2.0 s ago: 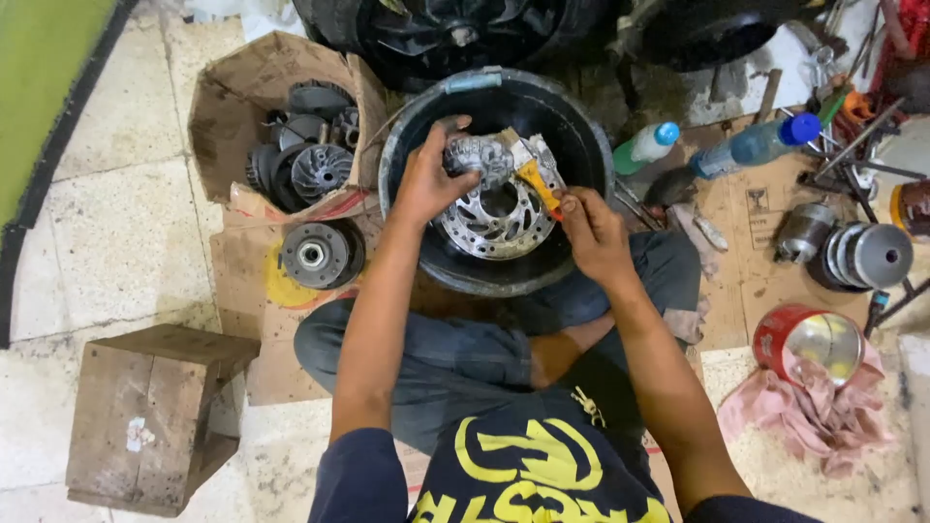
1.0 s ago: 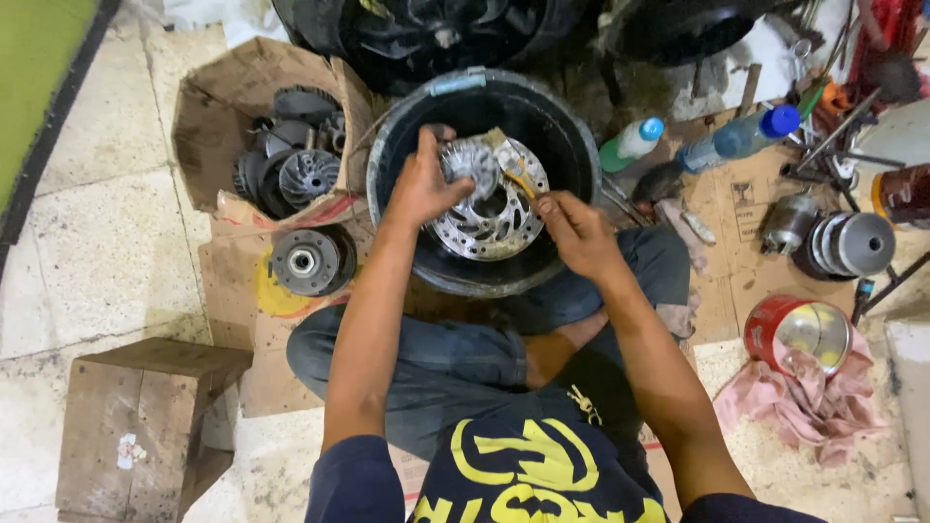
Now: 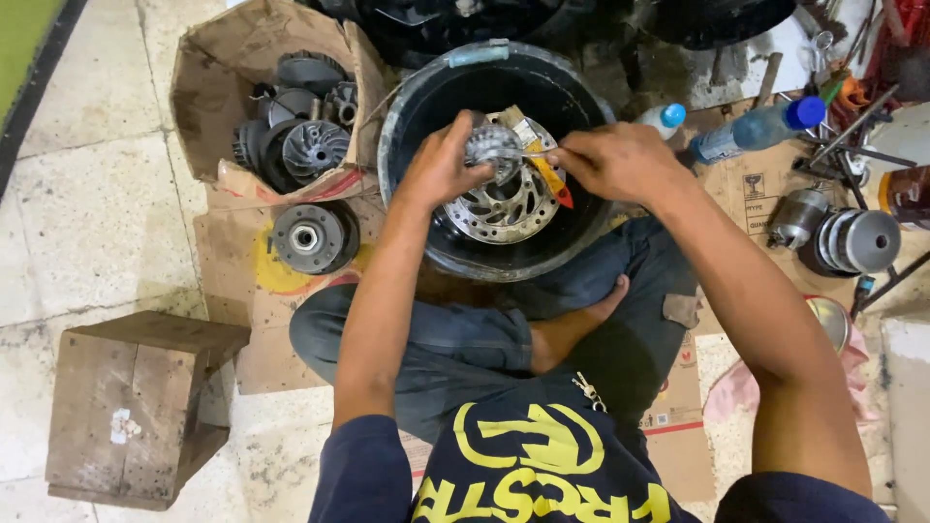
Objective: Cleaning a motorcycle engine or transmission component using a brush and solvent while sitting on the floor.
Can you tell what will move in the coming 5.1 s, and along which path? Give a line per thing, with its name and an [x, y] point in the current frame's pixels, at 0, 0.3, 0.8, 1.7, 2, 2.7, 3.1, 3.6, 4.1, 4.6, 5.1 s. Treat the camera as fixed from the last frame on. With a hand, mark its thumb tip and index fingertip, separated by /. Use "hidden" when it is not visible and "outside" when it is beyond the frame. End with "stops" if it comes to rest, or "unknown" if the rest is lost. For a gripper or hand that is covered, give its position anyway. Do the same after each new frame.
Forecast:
finned silver metal part: [493, 148] [487, 154] [478, 159] [470, 149] [484, 158] [486, 191] [493, 193] [489, 198] [489, 186] [453, 158] [459, 172]
small red-handled scrub brush: [541, 154] [549, 156] [515, 147] [531, 193] [500, 129] [490, 144] [505, 138] [491, 147] [532, 155] [486, 170] [502, 172]
left hand: [490, 182]/[483, 131] [489, 176]/[479, 146] [475, 185]/[465, 146] [471, 170]/[453, 133] [482, 178]/[479, 142] [502, 229]/[468, 140] [512, 244]/[494, 165] [501, 263]/[478, 178] [507, 226]/[491, 144] [489, 202]/[446, 118] [485, 209]/[461, 140]
right hand: [554, 154]/[570, 165] [578, 152]/[601, 185] [531, 137]/[558, 162] [526, 205]/[526, 187] [500, 175]/[504, 149] [500, 181]/[499, 165] [515, 180]/[509, 166] [504, 186]/[500, 175] [556, 173]/[552, 166] [500, 136]/[506, 155] [512, 146]/[549, 171]

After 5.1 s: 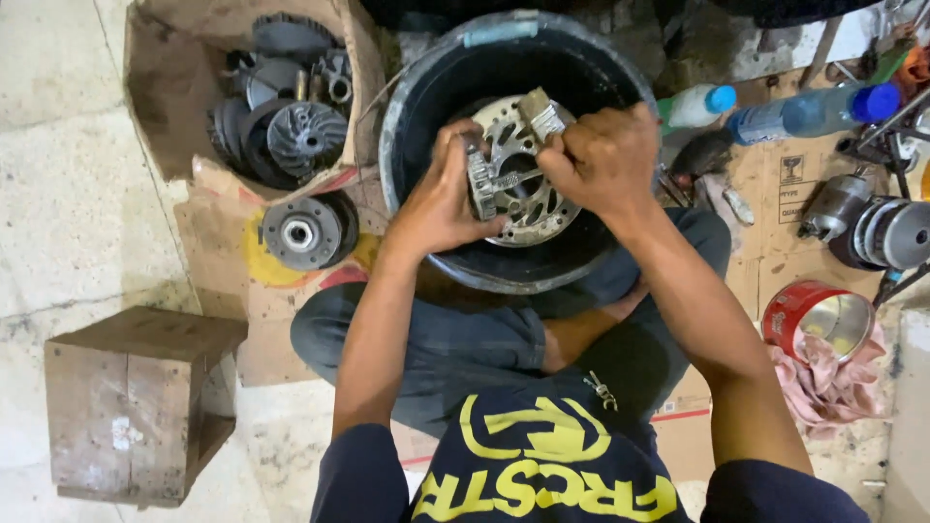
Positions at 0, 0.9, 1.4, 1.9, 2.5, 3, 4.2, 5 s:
finned silver metal part: [480, 177] [522, 202] [510, 206] [502, 213] [517, 194] [522, 209] [530, 195] [526, 210]
small red-handled scrub brush: [529, 174] [565, 188] [560, 199] [585, 159] [567, 182] [549, 210] [571, 196] [604, 153]
left hand: [509, 220]/[482, 141] [558, 231]/[528, 160] [541, 232]/[516, 170] [541, 252]/[503, 172] [544, 238]/[521, 153] [555, 239]/[523, 170] [556, 221]/[529, 144] [550, 227]/[523, 150]
right hand: [543, 146]/[583, 172] [601, 141]/[622, 174] [627, 144]/[627, 186] [629, 115]/[650, 154] [618, 126]/[638, 169] [590, 157]/[606, 193] [648, 137]/[645, 183] [654, 107]/[676, 152]

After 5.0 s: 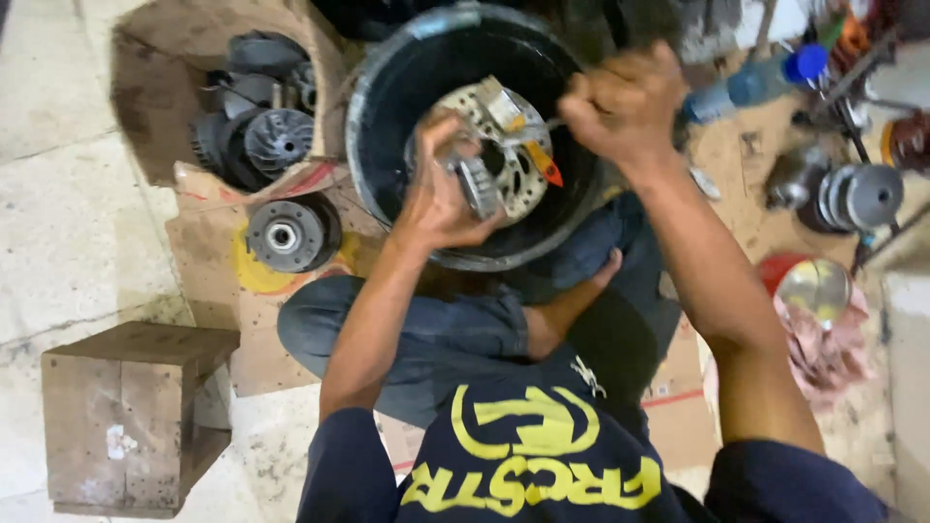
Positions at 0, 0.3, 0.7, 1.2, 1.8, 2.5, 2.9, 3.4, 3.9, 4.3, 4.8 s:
finned silver metal part: [474, 183] [473, 182] [477, 183] [474, 193] [474, 182] [463, 179] [458, 168] [460, 169] [461, 174] [461, 179] [467, 182]
small red-handled scrub brush: [543, 128] [523, 139] [531, 154] [531, 160] [529, 145] [548, 132] [555, 145] [565, 140] [566, 142] [568, 144] [517, 197]
left hand: [501, 200]/[462, 124] [507, 205]/[467, 141] [508, 198]/[472, 146] [501, 210]/[473, 161] [502, 193]/[460, 140] [495, 200]/[455, 127] [495, 194]/[433, 106] [504, 202]/[436, 101] [497, 222]/[462, 121] [502, 211]/[463, 121] [500, 210]/[475, 129]
right hand: [580, 80]/[607, 120] [556, 99]/[574, 122] [571, 94]/[596, 131] [559, 108]/[594, 147] [574, 95]/[596, 135] [588, 87]/[616, 129] [576, 138]/[594, 182] [576, 141]/[593, 173] [579, 139]/[592, 178] [582, 143]/[594, 176] [521, 197]/[542, 196]

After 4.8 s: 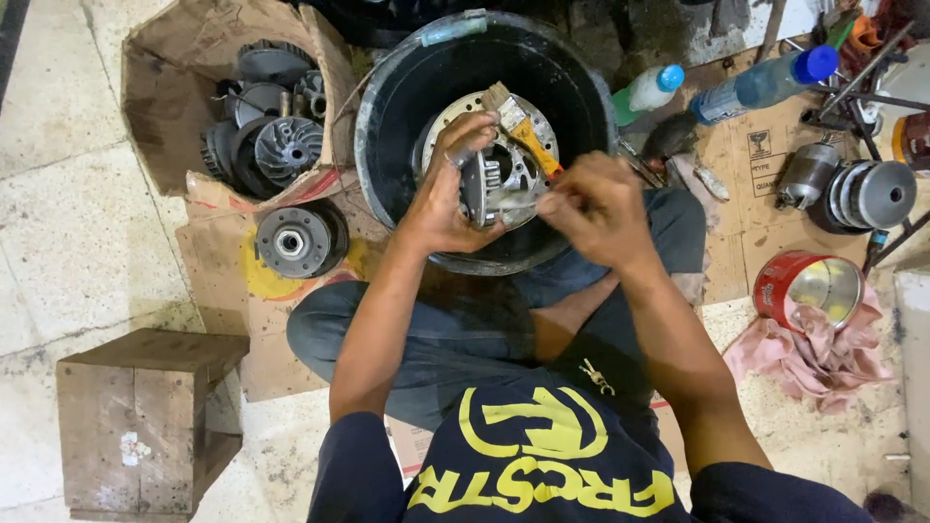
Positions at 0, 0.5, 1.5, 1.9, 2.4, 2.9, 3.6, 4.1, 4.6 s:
finned silver metal part: [480, 186] [472, 183] [433, 161] [446, 163] [451, 162] [452, 168] [453, 172] [447, 159] [443, 164]
small red-handled scrub brush: [529, 200] [547, 161] [534, 153] [529, 155] [531, 158] [538, 151] [511, 186] [490, 194] [490, 179]
left hand: [512, 214]/[488, 134] [507, 208]/[476, 127] [405, 136]/[435, 113] [435, 162]/[410, 131] [440, 168]/[442, 107] [449, 171]/[450, 116] [453, 154]/[456, 123] [431, 147]/[447, 129] [423, 129]/[431, 134]
right hand: [533, 201]/[554, 199] [559, 153]/[573, 164] [548, 152]/[564, 162] [546, 151]/[560, 162] [546, 156]/[560, 165] [554, 152]/[561, 159] [522, 152]/[547, 187] [504, 156]/[520, 180] [504, 164]/[541, 171]

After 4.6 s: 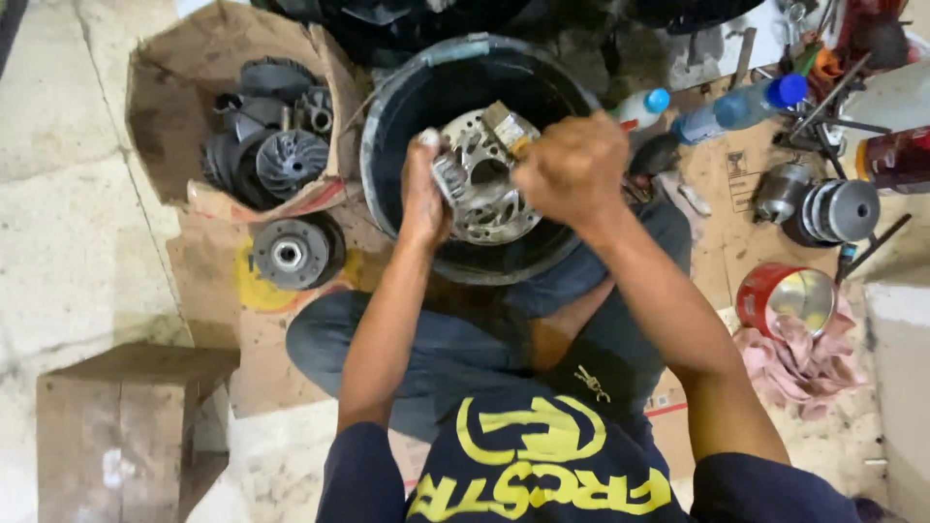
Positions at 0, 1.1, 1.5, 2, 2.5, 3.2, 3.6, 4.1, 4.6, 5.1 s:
finned silver metal part: [450, 177] [478, 177] [479, 162] [480, 175] [477, 163] [480, 163] [462, 170] [486, 162] [482, 171] [490, 179]
small red-handled scrub brush: [501, 190] [514, 171] [518, 165] [523, 167] [507, 192] [501, 179] [512, 152] [511, 184] [532, 175] [543, 164]
left hand: [432, 144]/[439, 149] [447, 112]/[469, 121] [458, 134]/[508, 150] [520, 233]/[475, 129] [516, 214]/[460, 119] [509, 203]/[460, 119] [495, 209]/[447, 133] [520, 200]/[461, 118] [511, 206]/[461, 124] [522, 213]/[469, 134]
right hand: [517, 176]/[548, 184] [458, 217]/[484, 179] [479, 189]/[490, 194] [547, 155]/[552, 184] [524, 162]/[530, 181] [522, 146]/[534, 169] [536, 122]/[558, 151] [544, 140]/[563, 179] [577, 132]/[591, 169] [573, 129]/[587, 162]

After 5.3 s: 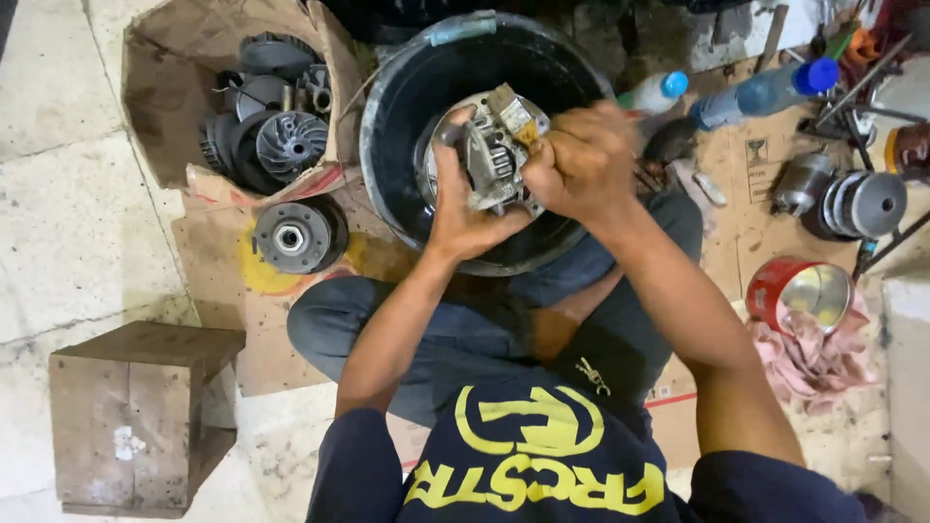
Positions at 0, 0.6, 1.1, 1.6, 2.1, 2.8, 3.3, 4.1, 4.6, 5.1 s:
finned silver metal part: [490, 161] [492, 174] [478, 166] [462, 175] [453, 160] [451, 165] [474, 175] [472, 167] [467, 179] [462, 172]
small red-handled scrub brush: [509, 190] [517, 181] [559, 127] [496, 200] [496, 197] [510, 169] [501, 157] [511, 178] [506, 192] [492, 212]
left hand: [528, 205]/[471, 110] [518, 213]/[468, 125] [514, 204]/[447, 112] [432, 147]/[421, 157] [458, 154]/[445, 121] [451, 151]/[437, 115] [454, 143]/[482, 151] [440, 128]/[490, 161] [451, 149]/[462, 146] [473, 184]/[460, 131]
right hand: [537, 143]/[564, 174] [561, 134]/[568, 166] [590, 96]/[598, 142] [462, 217]/[482, 207] [500, 192]/[519, 200] [520, 168]/[560, 168] [511, 160]/[552, 160] [487, 220]/[505, 176] [505, 217]/[523, 195] [495, 210]/[561, 204]

